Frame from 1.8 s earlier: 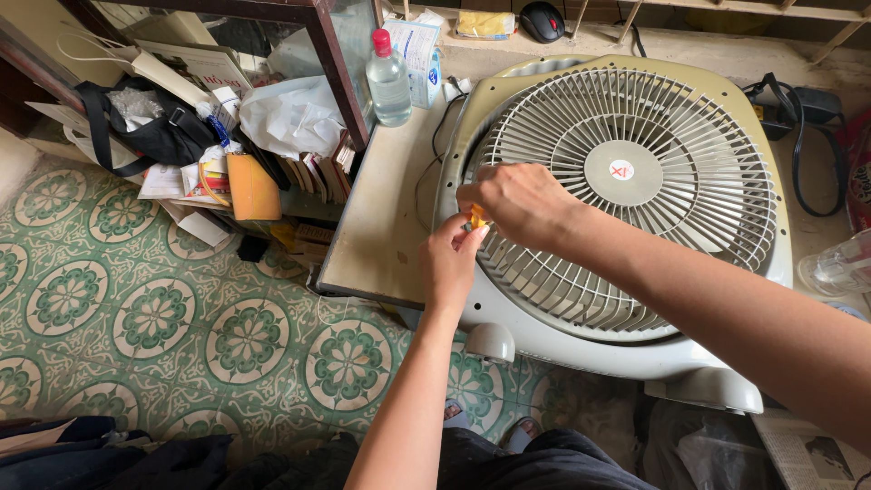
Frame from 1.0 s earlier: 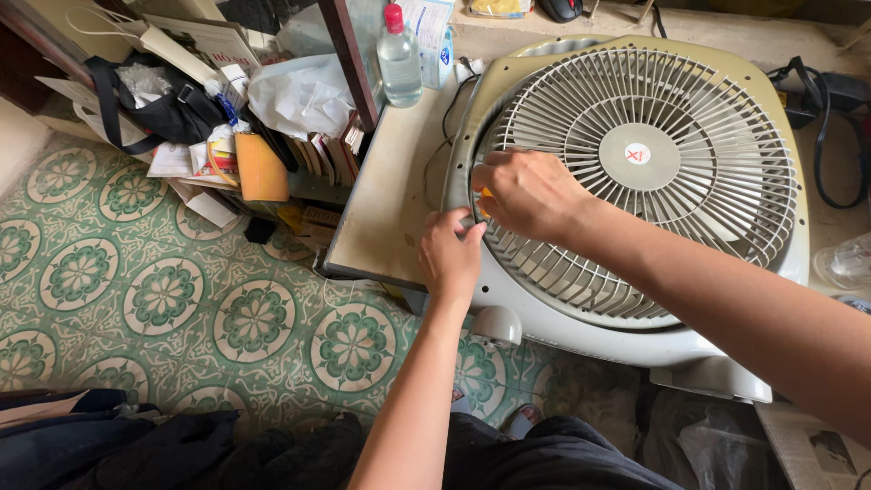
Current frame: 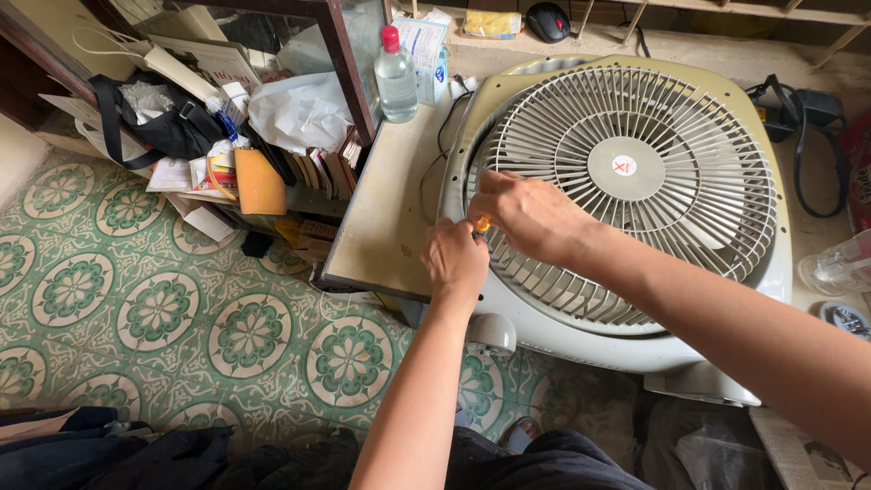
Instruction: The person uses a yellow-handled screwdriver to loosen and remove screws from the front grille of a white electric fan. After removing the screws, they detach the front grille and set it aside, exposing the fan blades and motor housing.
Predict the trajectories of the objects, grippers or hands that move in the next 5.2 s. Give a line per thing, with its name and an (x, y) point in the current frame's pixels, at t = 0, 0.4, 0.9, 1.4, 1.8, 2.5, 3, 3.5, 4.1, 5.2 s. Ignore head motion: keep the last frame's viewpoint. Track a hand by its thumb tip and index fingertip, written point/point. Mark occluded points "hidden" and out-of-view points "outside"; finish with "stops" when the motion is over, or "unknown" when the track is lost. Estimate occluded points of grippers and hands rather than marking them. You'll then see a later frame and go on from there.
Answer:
yellow-handled screwdriver: (482, 226) (496, 218) (589, 188) (635, 191) (637, 201) (634, 209) (639, 230) (631, 247) (637, 216) (702, 208)
left hand: (478, 239)/(472, 229) (477, 236)/(474, 232) (472, 234)/(479, 234) (466, 229)/(473, 229) (466, 232)/(473, 235) (467, 235)/(471, 236) (469, 232)/(474, 228) (465, 210)/(468, 215) (558, 198)/(559, 200) (636, 204)/(640, 210)
right hand: (494, 223)/(477, 220) (506, 219)/(495, 210) (610, 189)/(603, 168) (661, 180)/(657, 166) (659, 180)/(654, 159) (662, 177)/(642, 176) (657, 184)/(630, 198) (625, 198)/(613, 213) (601, 200)/(589, 185) (660, 194)/(655, 204)

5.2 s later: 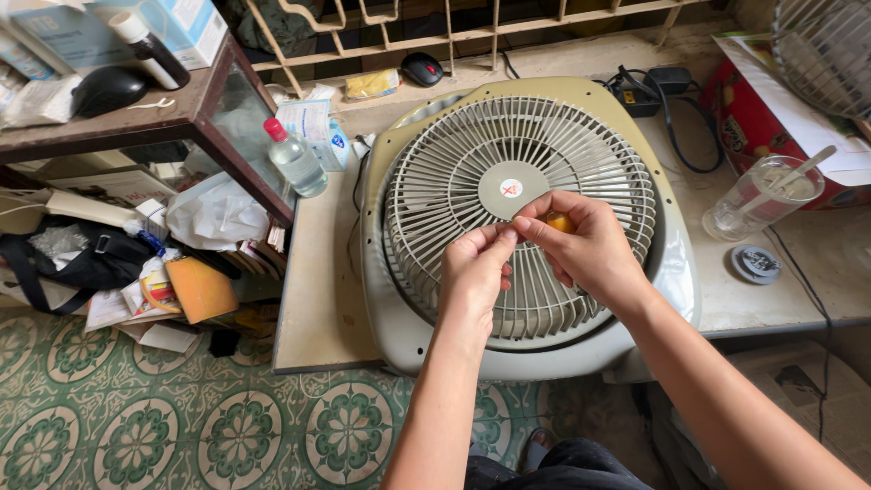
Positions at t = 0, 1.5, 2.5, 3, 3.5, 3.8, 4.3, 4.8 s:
yellow-handled screwdriver: (558, 223) (710, 238) (821, 264) (853, 270) (841, 270) (832, 265) (806, 259) (792, 255)
small metal screw: (510, 225) (662, 222) (770, 240) (818, 248) (813, 250) (801, 249) (781, 245) hidden
left hand: (513, 229)/(521, 231) (657, 225)/(659, 241) (749, 250)/(746, 262) (782, 240)/(774, 251) (783, 227)/(779, 238) (780, 225)/(774, 240) (769, 227)/(766, 240) (762, 228)/(760, 240)
right hand: (520, 221)/(521, 229) (671, 224)/(680, 224) (791, 243)/(795, 250) (825, 248)/(827, 256) (817, 252)/(820, 256) (809, 249)/(814, 254) (784, 247)/(793, 248) (778, 248)/(781, 247)

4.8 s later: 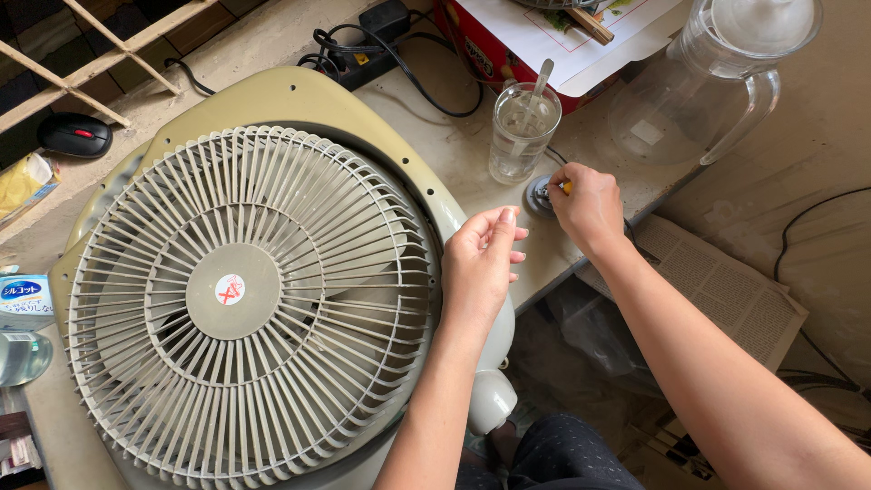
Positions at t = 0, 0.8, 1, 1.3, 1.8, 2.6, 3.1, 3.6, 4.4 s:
yellow-handled screwdriver: (566, 188) (568, 184) (578, 183) (584, 185) (561, 201) (439, 252) (357, 311) (305, 350) (139, 474)
left hand: (510, 212)/(520, 213) (513, 223)/(513, 213) (511, 220)/(516, 215) (486, 202)/(512, 205) (450, 210)/(490, 211) (424, 265)/(428, 248) (370, 297)/(380, 316) (321, 345)/(326, 350) outside/(127, 478)
right hand: (553, 186)/(555, 182) (561, 187)/(557, 182) (563, 184)/(564, 179) (563, 180)/(569, 178) (533, 202)/(554, 188) (427, 270)/(444, 248) (350, 342)/(335, 297) (313, 379)/(284, 337) (198, 486)/(199, 451)

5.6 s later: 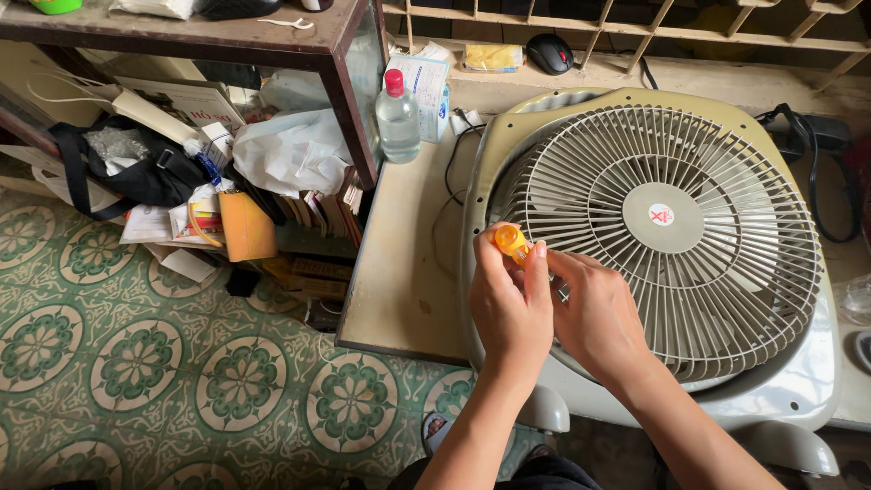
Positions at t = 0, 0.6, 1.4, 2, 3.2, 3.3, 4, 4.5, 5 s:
yellow-handled screwdriver: (513, 244) (456, 230) (464, 228) (463, 212) (535, 239) (540, 239) stops
left hand: (540, 244)/(513, 230) (476, 228)/(463, 211) (477, 223)/(470, 214) (477, 208)/(474, 202) (538, 242)/(538, 201) (543, 244)/(541, 204) (549, 244)/(543, 205) (547, 244)/(548, 209) (547, 239)/(552, 207)
right hand: (537, 284)/(537, 256) (500, 275)/(501, 228) (504, 268)/(538, 202) (507, 261)/(537, 199) (646, 252)/(680, 222) (688, 254)/(730, 227) (780, 265)/(836, 261) (771, 259)/(837, 259) (771, 258)/(838, 259)

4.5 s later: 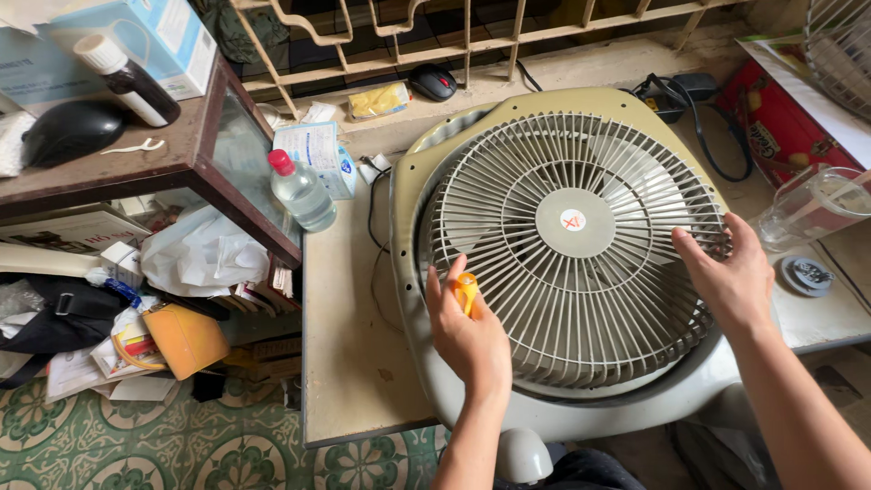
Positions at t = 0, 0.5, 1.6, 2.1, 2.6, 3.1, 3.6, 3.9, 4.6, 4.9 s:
yellow-handled screwdriver: (465, 291) (465, 291) (461, 286) (459, 270) (448, 246) (409, 242) (406, 231) (401, 223) (387, 218) (375, 211)
round fan front grille: (574, 235) (575, 233) (584, 212) (603, 184) (634, 120) (628, 110) (617, 116) (617, 112) (619, 104) (616, 95)
left hand: (471, 290)/(459, 257) (468, 286)/(462, 254) (468, 281)/(463, 242) (468, 263)/(464, 220) (461, 224)/(450, 180) (432, 217)/(383, 188) (428, 214)/(387, 188) (421, 204)/(383, 178) (404, 198)/(370, 168) (396, 188)/(371, 162)
right hand: (676, 234)/(731, 214) (676, 233)/(732, 214) (700, 218)/(763, 195) (735, 191)/(801, 164) (795, 141)/(867, 108) (794, 140)/outside (783, 140)/outside (784, 136)/outside (782, 120)/outside (797, 93)/outside

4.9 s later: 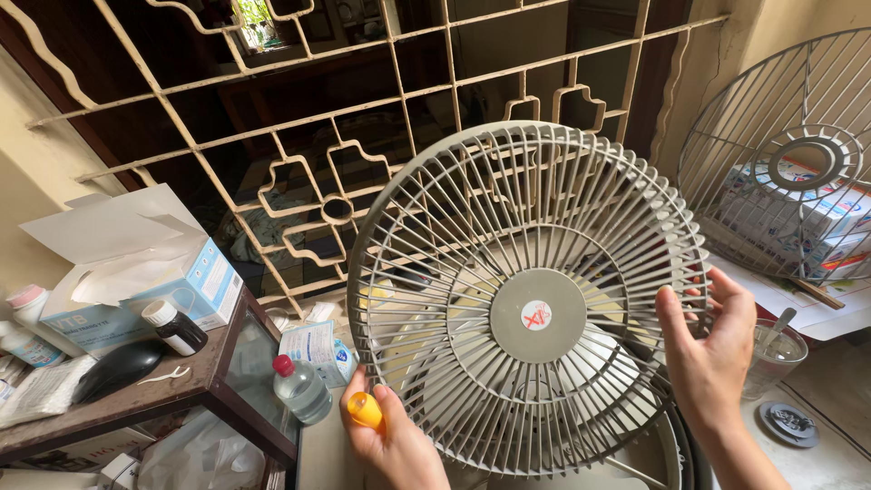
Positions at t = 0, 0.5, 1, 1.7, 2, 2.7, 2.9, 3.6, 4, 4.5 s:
yellow-handled screwdriver: (365, 411) (355, 418) (345, 434) (360, 422) (356, 422) (361, 414) (357, 418) (345, 392) (335, 368) (331, 360)
round fan front grille: (535, 305) (542, 295) (555, 282) (558, 281) (568, 279) (564, 281) (560, 287) (555, 260) (547, 241) (552, 257)
left hand: (382, 389)/(362, 369) (373, 394)/(351, 371) (367, 403)/(344, 379) (382, 398)/(346, 360) (377, 401)/(344, 367) (382, 398)/(363, 373) (378, 400)/(362, 377) (367, 377)/(352, 351) (365, 356)/(357, 329) (360, 352)/(346, 317)
right hand: (663, 293)/(711, 276) (686, 284)/(742, 266) (715, 291)/(767, 269) (707, 287)/(768, 253) (717, 302)/(789, 266) (707, 320)/(786, 282) (696, 329)/(786, 273) (850, 290)/(759, 237) (845, 226)/(747, 199) (781, 243)/(735, 192)

